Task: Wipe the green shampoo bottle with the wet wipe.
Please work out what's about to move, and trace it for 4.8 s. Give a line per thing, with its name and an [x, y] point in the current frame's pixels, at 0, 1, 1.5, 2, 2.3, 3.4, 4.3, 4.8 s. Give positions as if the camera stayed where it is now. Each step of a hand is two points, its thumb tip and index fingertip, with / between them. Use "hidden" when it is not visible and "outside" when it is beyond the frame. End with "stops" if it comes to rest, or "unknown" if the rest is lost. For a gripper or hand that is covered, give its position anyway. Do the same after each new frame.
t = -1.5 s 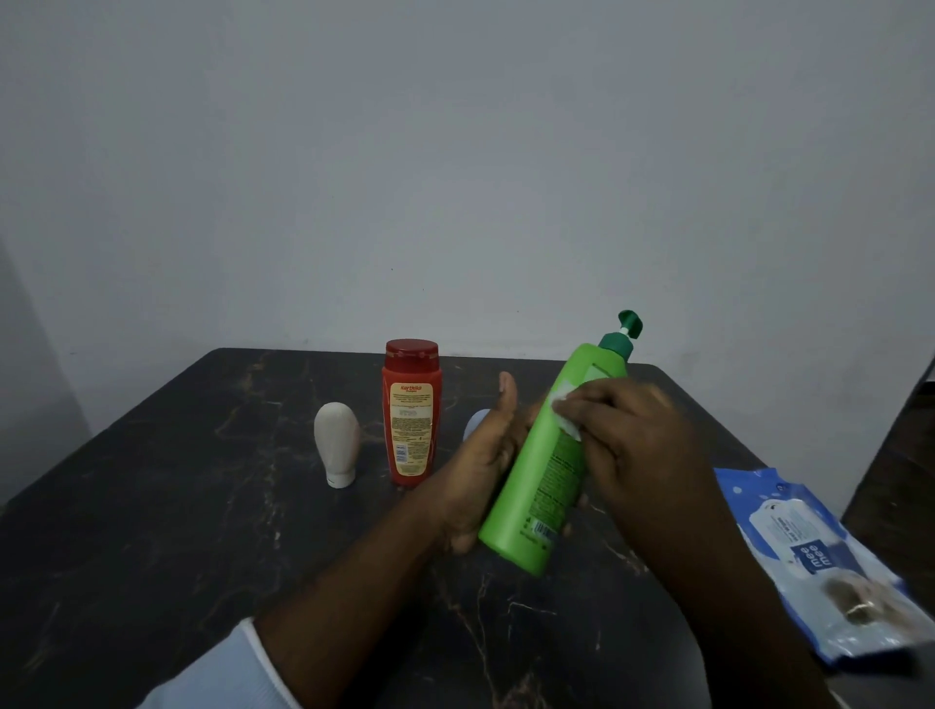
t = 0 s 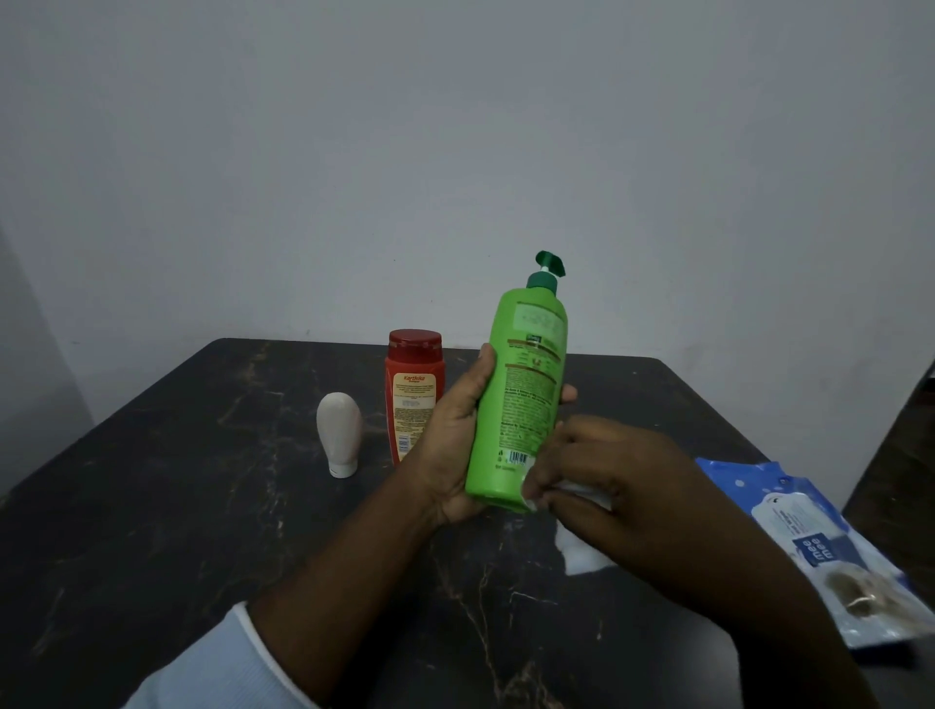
green pump shampoo bottle: [519, 392] [509, 388] [520, 391] [549, 430] [548, 430] [566, 468] [577, 483] [559, 449]
white wet wipe: [576, 523] [586, 491] [550, 432] [595, 394] [569, 404] [626, 367] [642, 378] [651, 415]
left hand: [490, 355]/[551, 381] [478, 347]/[551, 369] [492, 352]/[561, 378] [537, 382]/[594, 416] [539, 383]/[594, 416] [572, 422]/[603, 428] [589, 445]/[610, 405] [554, 407]/[606, 432]
right hand: [543, 499]/[528, 502] [563, 469]/[550, 465] [565, 445]/[547, 437] [616, 402]/[595, 384] [596, 418]/[569, 401] [646, 396]/[623, 379] [666, 389]/[644, 361] [674, 367]/[662, 348]

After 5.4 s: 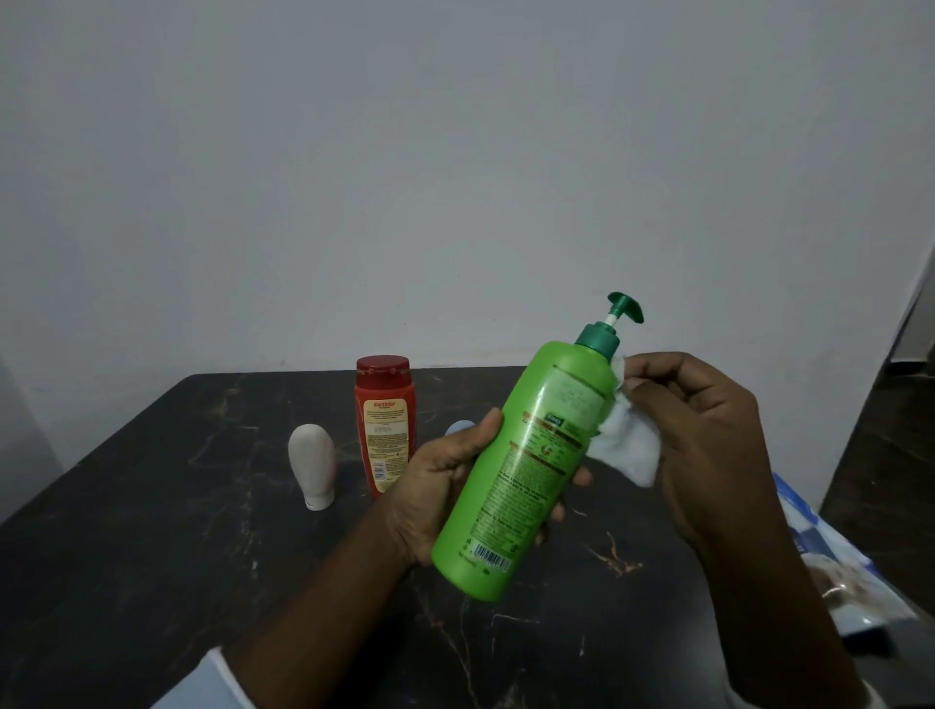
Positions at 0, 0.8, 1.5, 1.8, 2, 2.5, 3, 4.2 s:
green pump shampoo bottle: [527, 465] [548, 393] [529, 344] [525, 357] [521, 350] [514, 345] [507, 337] [532, 418]
white wet wipe: [627, 434] [564, 383] [530, 386] [585, 363] [534, 388] [536, 389] [577, 374] [576, 439]
left hand: [513, 418]/[574, 438] [528, 343]/[586, 369] [490, 320]/[556, 321] [485, 324]/[551, 325] [482, 321]/[547, 323] [474, 315]/[539, 317] [461, 311]/[531, 305] [524, 372]/[565, 393]
right hand: [632, 384]/[625, 375] [588, 401]/[567, 378] [541, 422]/[529, 395] [593, 394]/[589, 368] [538, 424]/[533, 392] [538, 422]/[533, 397] [590, 390]/[584, 375] [578, 401]/[561, 390]

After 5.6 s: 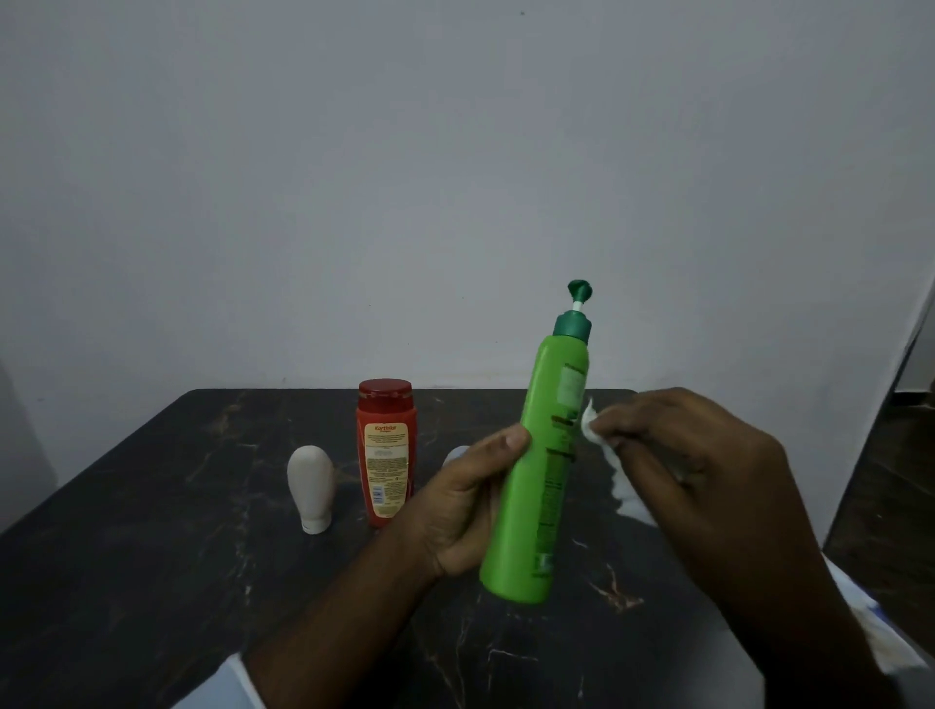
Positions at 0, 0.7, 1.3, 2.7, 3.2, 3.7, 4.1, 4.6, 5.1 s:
green pump shampoo bottle: [541, 463] [547, 489] [549, 503] [543, 516] [556, 532] stops
white wet wipe: [617, 465] [655, 427] [656, 431] [601, 455] [609, 473] [619, 486] [617, 476] [607, 425] [617, 473]
left hand: [544, 442]/[571, 438] [557, 460]/[575, 421] [577, 505]/[572, 461] [576, 500]/[586, 465] [590, 521]/[609, 481] [586, 519]/[609, 475] [586, 521]/[601, 481] stops
right hand: [621, 434]/[604, 425] [683, 391]/[674, 362] [679, 400]/[666, 375] [593, 418]/[586, 399] [594, 413]/[572, 408] [601, 424]/[600, 430] [599, 414]/[580, 413] [568, 378]/[537, 395] [606, 424]/[580, 415]

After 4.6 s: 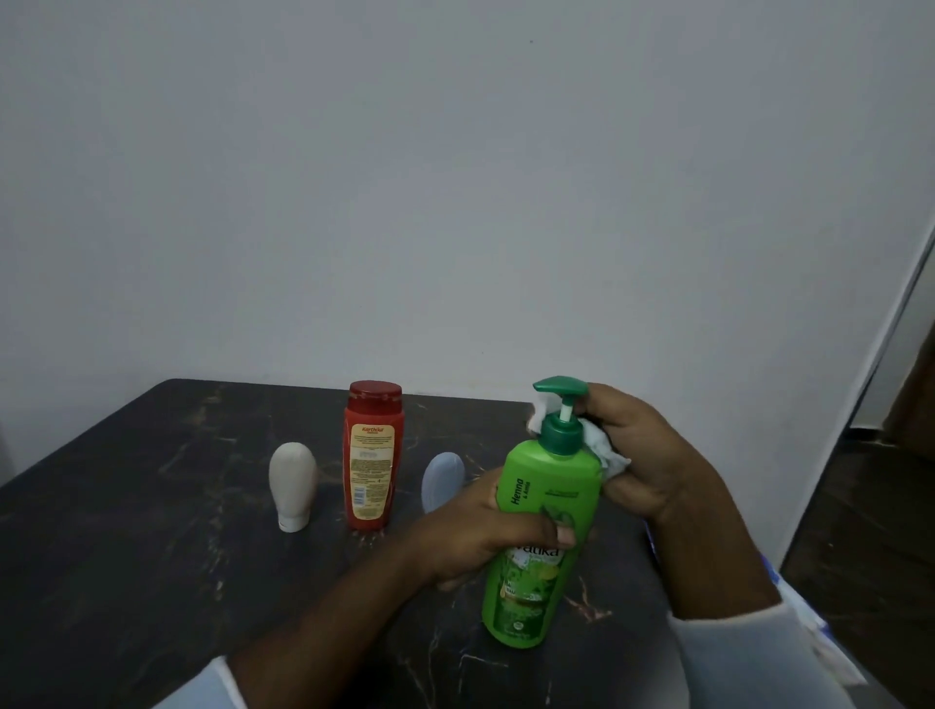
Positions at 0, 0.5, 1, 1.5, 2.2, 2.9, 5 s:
white wet wipe: [592, 439] [597, 485] [520, 428] [615, 472] [602, 460] [556, 413] hidden
left hand: [565, 531]/[575, 499] [566, 528]/[577, 495] [558, 521]/[574, 473] [568, 526]/[576, 487] [572, 521]/[578, 483] [569, 518]/[579, 476] unknown
right hand: [558, 391]/[527, 405] [590, 438]/[566, 428] [538, 457]/[539, 433] [626, 416]/[617, 413] [586, 400]/[574, 409] [578, 426]/[572, 416] unknown

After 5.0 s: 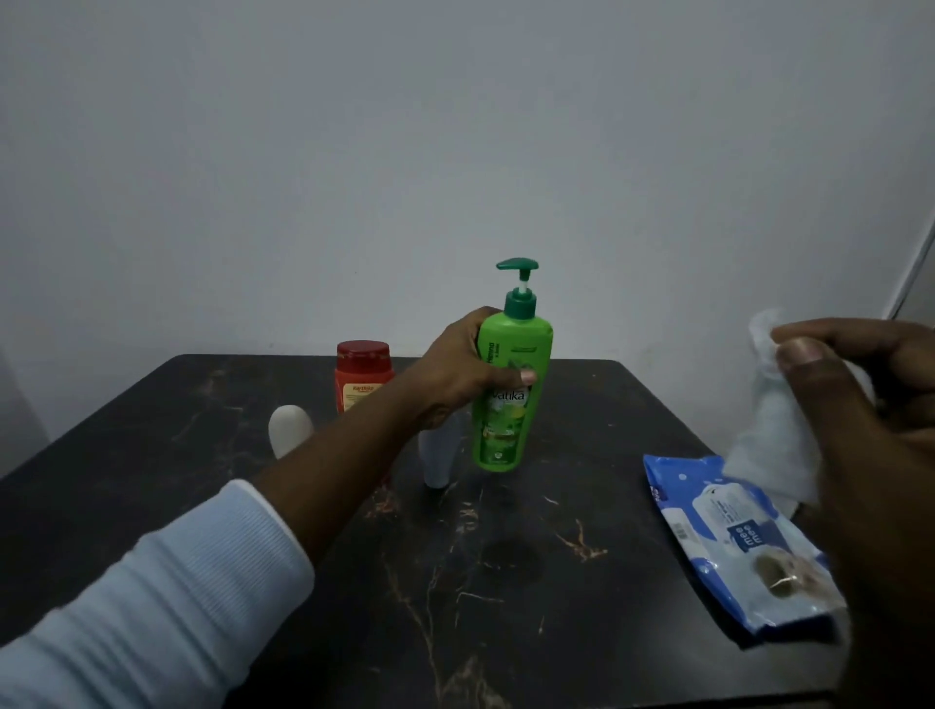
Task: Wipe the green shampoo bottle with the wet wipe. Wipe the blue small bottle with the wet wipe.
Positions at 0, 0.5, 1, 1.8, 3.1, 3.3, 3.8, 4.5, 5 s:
white wet wipe: hidden hidden hidden hidden hidden hidden [570, 446] [543, 455] [524, 476]
small pale blue bottle: [438, 449] [438, 449] [438, 449] [438, 449] hidden hidden [513, 446] [504, 458] [493, 460]

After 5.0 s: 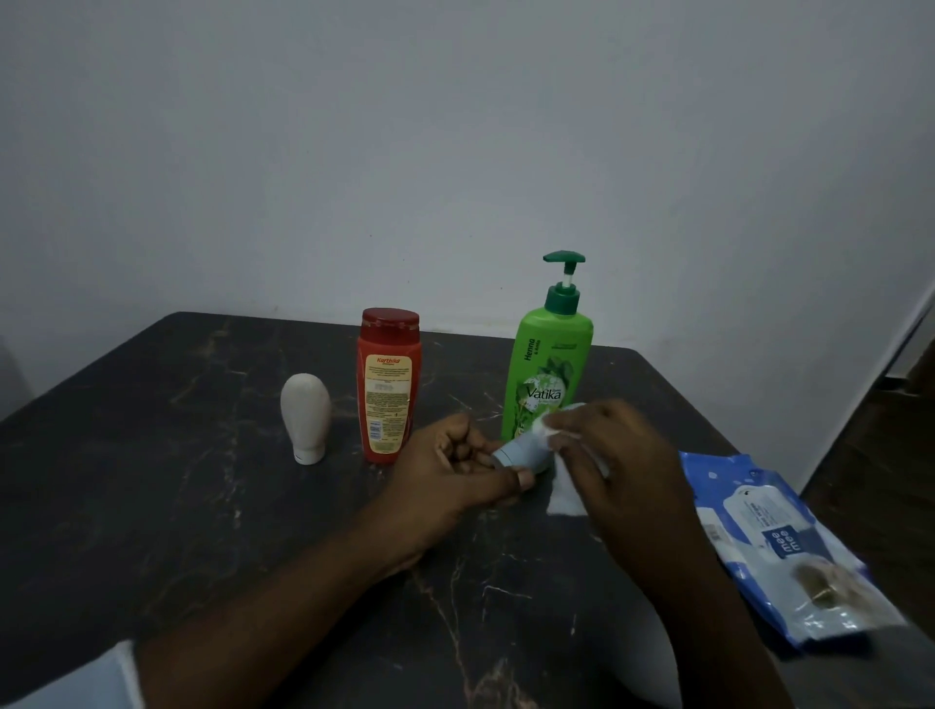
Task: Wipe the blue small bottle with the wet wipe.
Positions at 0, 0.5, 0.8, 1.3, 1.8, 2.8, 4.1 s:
white wet wipe: [562, 468] [547, 450] [584, 436] [593, 421] [599, 417] [579, 425] [550, 469]
small pale blue bottle: [527, 449] [523, 447] [534, 434] [541, 428] [542, 428] [553, 452] [536, 409]
left hand: [521, 478]/[488, 458] [523, 476]/[489, 460] [519, 472]/[501, 449] [500, 470]/[504, 439] [499, 467]/[499, 443] [510, 479]/[526, 442] [506, 423]/[538, 455]
right hand: [563, 453]/[547, 422] [561, 452]/[545, 431] [600, 420]/[590, 400] [612, 437]/[595, 411] [615, 445]/[603, 417] [594, 448]/[578, 428] [573, 436]/[552, 416]

